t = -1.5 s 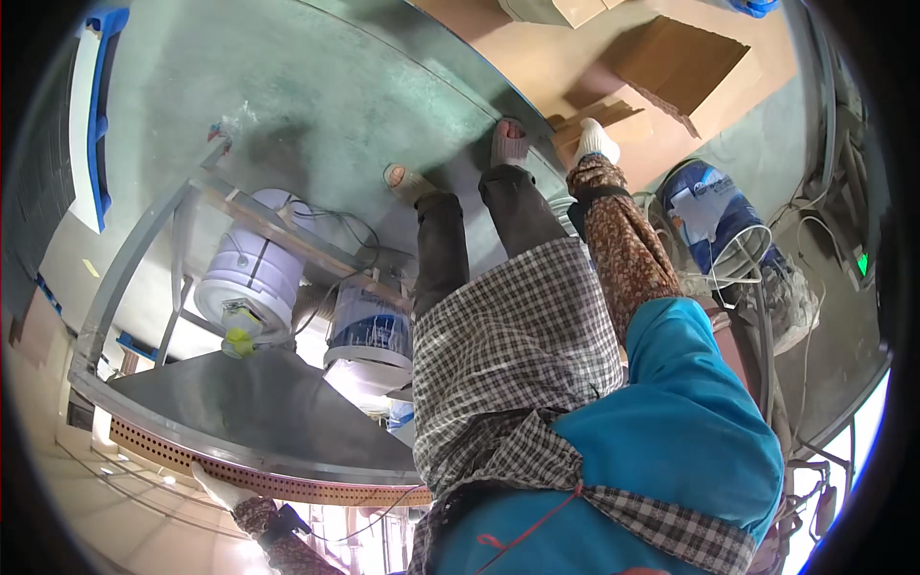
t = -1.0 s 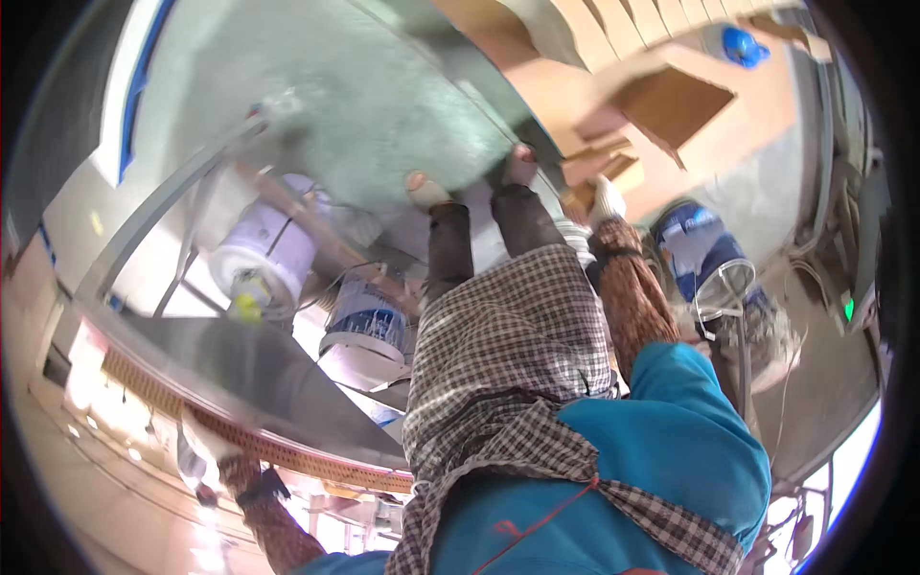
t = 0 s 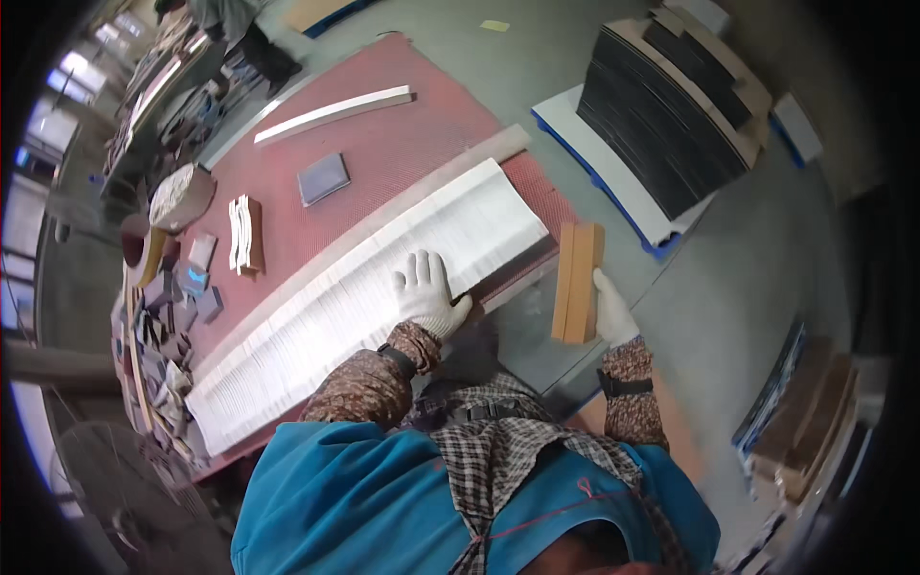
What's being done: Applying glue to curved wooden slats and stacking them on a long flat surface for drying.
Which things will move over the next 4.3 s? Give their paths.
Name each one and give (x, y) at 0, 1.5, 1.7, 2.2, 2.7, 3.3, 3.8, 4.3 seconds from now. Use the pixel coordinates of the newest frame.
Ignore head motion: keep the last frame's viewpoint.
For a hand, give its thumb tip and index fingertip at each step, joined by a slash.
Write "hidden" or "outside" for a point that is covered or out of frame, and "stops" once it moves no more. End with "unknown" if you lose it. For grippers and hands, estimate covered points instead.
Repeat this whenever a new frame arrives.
small bunch of brown curved slats with white edges: (578, 282) (540, 191) (540, 191) (538, 190) (537, 189) (539, 185) hidden hidden
right hand: (595, 270)/(571, 269) (558, 240)/(551, 193) (564, 252)/(550, 193) (564, 245)/(547, 194) (556, 251)/(552, 188) (558, 239)/(543, 198) (560, 231)/(550, 193) (564, 226)/(548, 184)

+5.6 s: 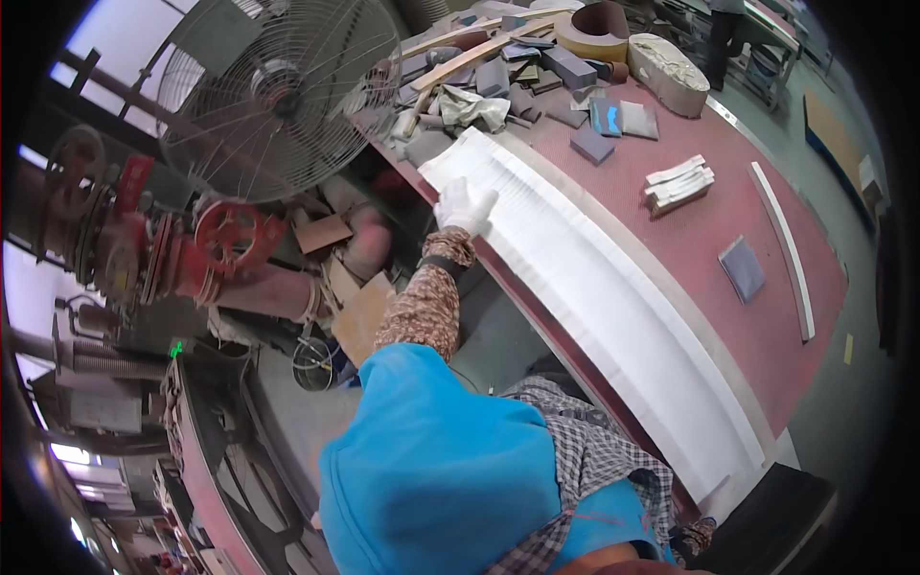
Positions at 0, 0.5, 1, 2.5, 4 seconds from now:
long row of white curved slats: (604, 295) (583, 302) (547, 320) (596, 357) (619, 307)
left hand: (495, 197)/(460, 178) (459, 153)/(444, 159) (452, 155)/(441, 165) (449, 160)/(439, 155) (583, 379)/(628, 342)
right hand: (730, 472)/(735, 475) (737, 487)/(724, 496) (732, 508)/(724, 514) (729, 486)/(724, 499) (713, 520)/(707, 532)

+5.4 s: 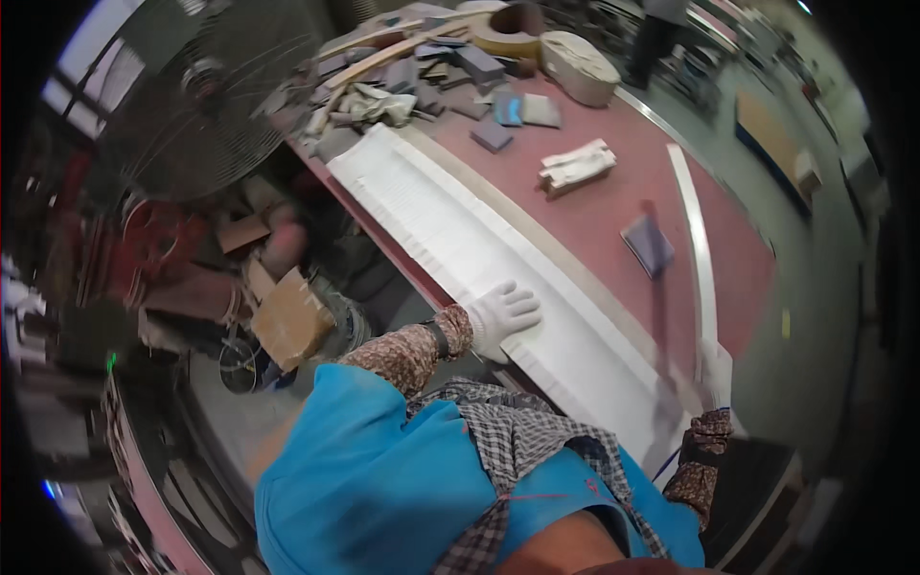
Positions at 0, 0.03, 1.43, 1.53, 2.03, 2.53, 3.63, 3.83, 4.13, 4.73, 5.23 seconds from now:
long pale wooden bar: (700, 259) (700, 262) (558, 421) (561, 418) (568, 413) (553, 391) (554, 396) (558, 396) (553, 397) (563, 418) (562, 417)
left hand: (502, 356)/(538, 315) (503, 356)/(539, 315) (495, 339)/(498, 343) (493, 336)/(495, 340) (494, 333)/(496, 331) (490, 345)/(488, 330) (498, 347)/(491, 328) (500, 347)/(494, 329) (498, 348)/(487, 320) (499, 347)/(495, 331) (499, 348)/(496, 328)
right hand: (702, 331)/(696, 344) (697, 349)/(691, 360) (600, 485)/(624, 473) (603, 482)/(630, 471) (615, 476)/(636, 468) (639, 475)/(645, 469) (649, 460)/(653, 450) (663, 445)/(663, 438) (656, 443)/(648, 444) (619, 481)/(638, 469) (619, 482)/(633, 465)

